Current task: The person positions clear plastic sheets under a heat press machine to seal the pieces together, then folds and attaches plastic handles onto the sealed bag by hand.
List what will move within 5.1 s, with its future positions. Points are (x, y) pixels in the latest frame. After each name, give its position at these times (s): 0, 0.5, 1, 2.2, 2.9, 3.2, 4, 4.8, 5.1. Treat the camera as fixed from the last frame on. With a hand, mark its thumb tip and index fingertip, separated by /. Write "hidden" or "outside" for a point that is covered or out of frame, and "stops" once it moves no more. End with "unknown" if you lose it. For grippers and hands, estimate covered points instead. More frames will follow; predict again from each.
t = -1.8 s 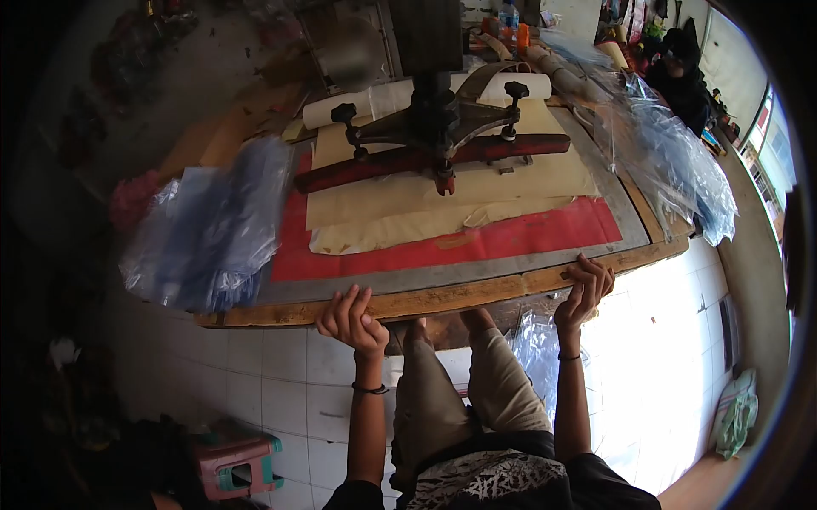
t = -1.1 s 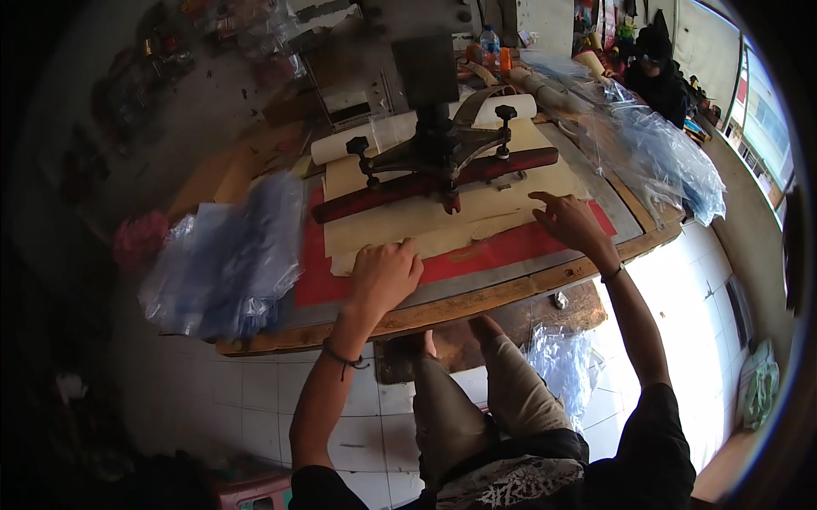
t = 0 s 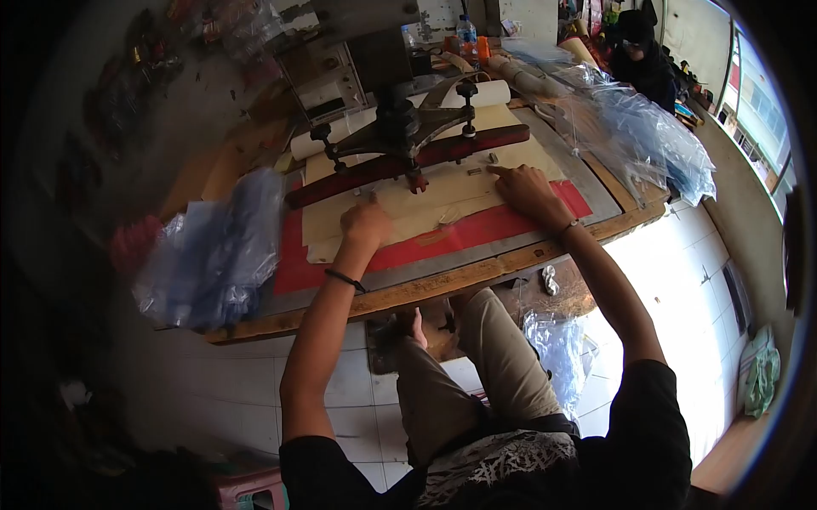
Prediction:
clear plastic handle strip: hidden hidden hidden hidden (649, 146) (656, 123) (423, 214) (445, 212) (438, 219)
left hand: (380, 215)/(370, 194) (380, 214)/(370, 192) (379, 215)/(370, 195) (381, 218)/(373, 218) (378, 219)/(373, 215) (376, 217)/(368, 218) (406, 201)/(432, 203) (394, 221)/(391, 226) (396, 216)/(401, 209)
right hand: (501, 180)/(492, 171) (537, 176)/(526, 169) (499, 175)/(485, 165) (635, 182)/(641, 186) (662, 142)/(664, 144) (672, 121)/(671, 122) (455, 152)/(440, 146) (486, 193)/(484, 192) (482, 192)/(474, 187)

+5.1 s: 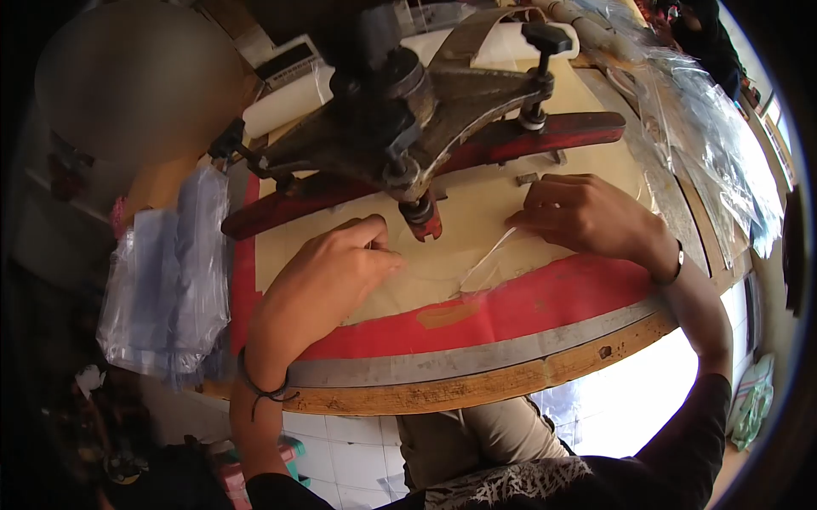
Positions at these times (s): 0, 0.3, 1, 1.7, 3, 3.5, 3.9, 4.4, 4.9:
clear plastic handle strip: (460, 283) (462, 249) (459, 248) (457, 245) (455, 240) (458, 240) (457, 223) stops
left hand: (384, 274)/(395, 259) (387, 258)/(402, 244) (386, 237)/(392, 225) (381, 235)/(387, 222) (389, 230)/(391, 218) (379, 237)/(390, 219) (383, 235)/(391, 217) stops
right hand: (541, 230)/(528, 222) (541, 221)/(533, 211) (541, 233)/(517, 224) (542, 227)/(517, 214) (532, 223)/(516, 213) (532, 217)/(523, 207) (531, 211)/(519, 203) stops

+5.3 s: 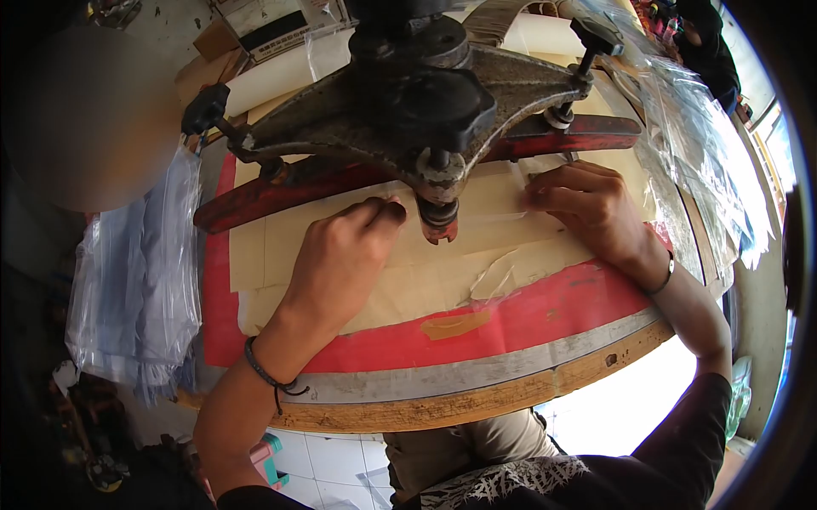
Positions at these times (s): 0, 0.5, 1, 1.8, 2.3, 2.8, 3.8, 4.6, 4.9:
clear plastic handle strip: (467, 221) (467, 221) (464, 220) (470, 246) (472, 241) (466, 242) (468, 232) stops
left hand: (382, 233)/(395, 212) (382, 232)/(396, 213) (377, 235)/(394, 211) (370, 284)/(384, 225) (383, 222)/(383, 201) (374, 226)/(380, 212) stops
right hand: (548, 206)/(538, 200) (547, 205)/(539, 201) (544, 203)/(537, 201) (557, 218)/(538, 212) (554, 218)/(543, 203) (553, 209)/(528, 177) stops

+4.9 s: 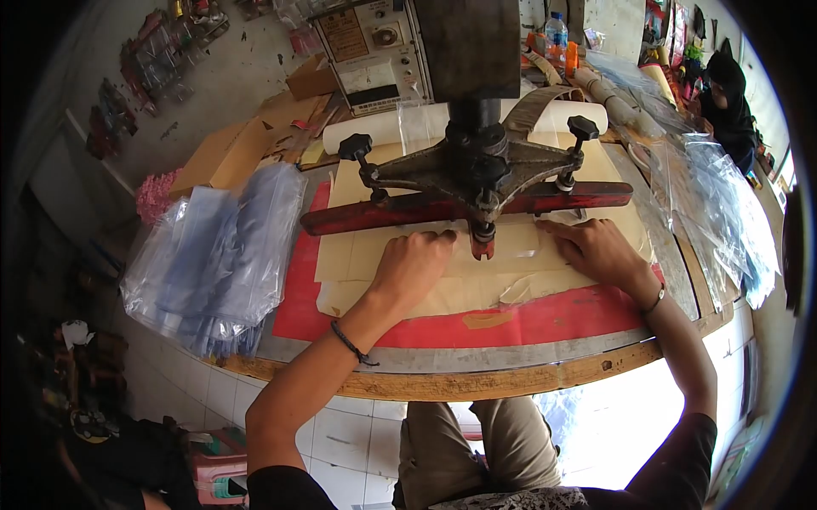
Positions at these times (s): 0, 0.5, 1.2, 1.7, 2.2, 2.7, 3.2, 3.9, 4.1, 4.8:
left hand: (443, 246)/(445, 240) (444, 245)/(447, 239) (448, 245)/(446, 240) (448, 246)/(449, 239) (448, 258)/(452, 244) (405, 351)/(401, 322) (397, 353)/(396, 330) stops
right hand: (567, 246)/(545, 223) (567, 246)/(544, 222) (567, 246)/(544, 222) (567, 247)/(545, 222) (570, 257)/(551, 238) (600, 326)/(591, 308) (610, 325)/(604, 307) (595, 363)/(608, 331) (579, 394)/(608, 338) (578, 392)/(607, 338)

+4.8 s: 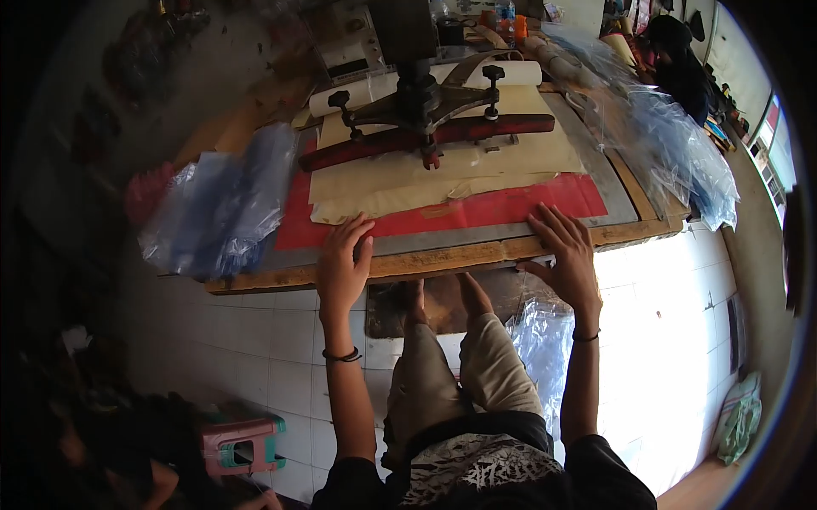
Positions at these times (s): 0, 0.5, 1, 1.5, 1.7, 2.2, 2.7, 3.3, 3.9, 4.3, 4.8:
clear plastic handle strip: (453, 170) (453, 170) (453, 170) (453, 170) (453, 170) (435, 181) (438, 183) (434, 176) (438, 179) stops
left hand: (371, 238)/(369, 223) (368, 236)/(369, 222) (370, 237)/(368, 223) (369, 201)/(377, 179) (378, 199)/(387, 165) (378, 195)/(385, 162) (385, 189)/(388, 162) stops
right hand: (523, 266)/(534, 214) (523, 267)/(533, 218) (522, 267)/(532, 219) (528, 179)/(521, 155) (508, 164)/(502, 145) (509, 162)/(509, 158) (539, 173)/(534, 160) (506, 159)/(502, 143) (506, 161)/(501, 146) stops

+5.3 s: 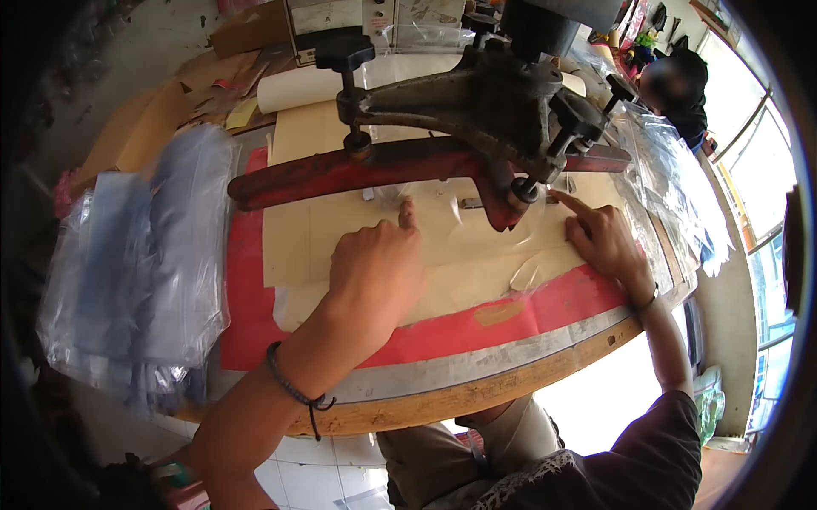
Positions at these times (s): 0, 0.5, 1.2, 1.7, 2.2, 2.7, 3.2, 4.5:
left hand: (401, 255)/(400, 202) (405, 250)/(414, 202) (423, 248)/(438, 195) (424, 250)/(436, 197) (421, 247)/(436, 191) (422, 243)/(436, 196) (429, 242)/(435, 195) (435, 239)/(441, 192)
right hand: (575, 221)/(558, 192) (574, 220)/(562, 191) (566, 226)/(546, 189) (567, 225)/(542, 191) (567, 224)/(546, 186) (566, 225)/(543, 189) stops

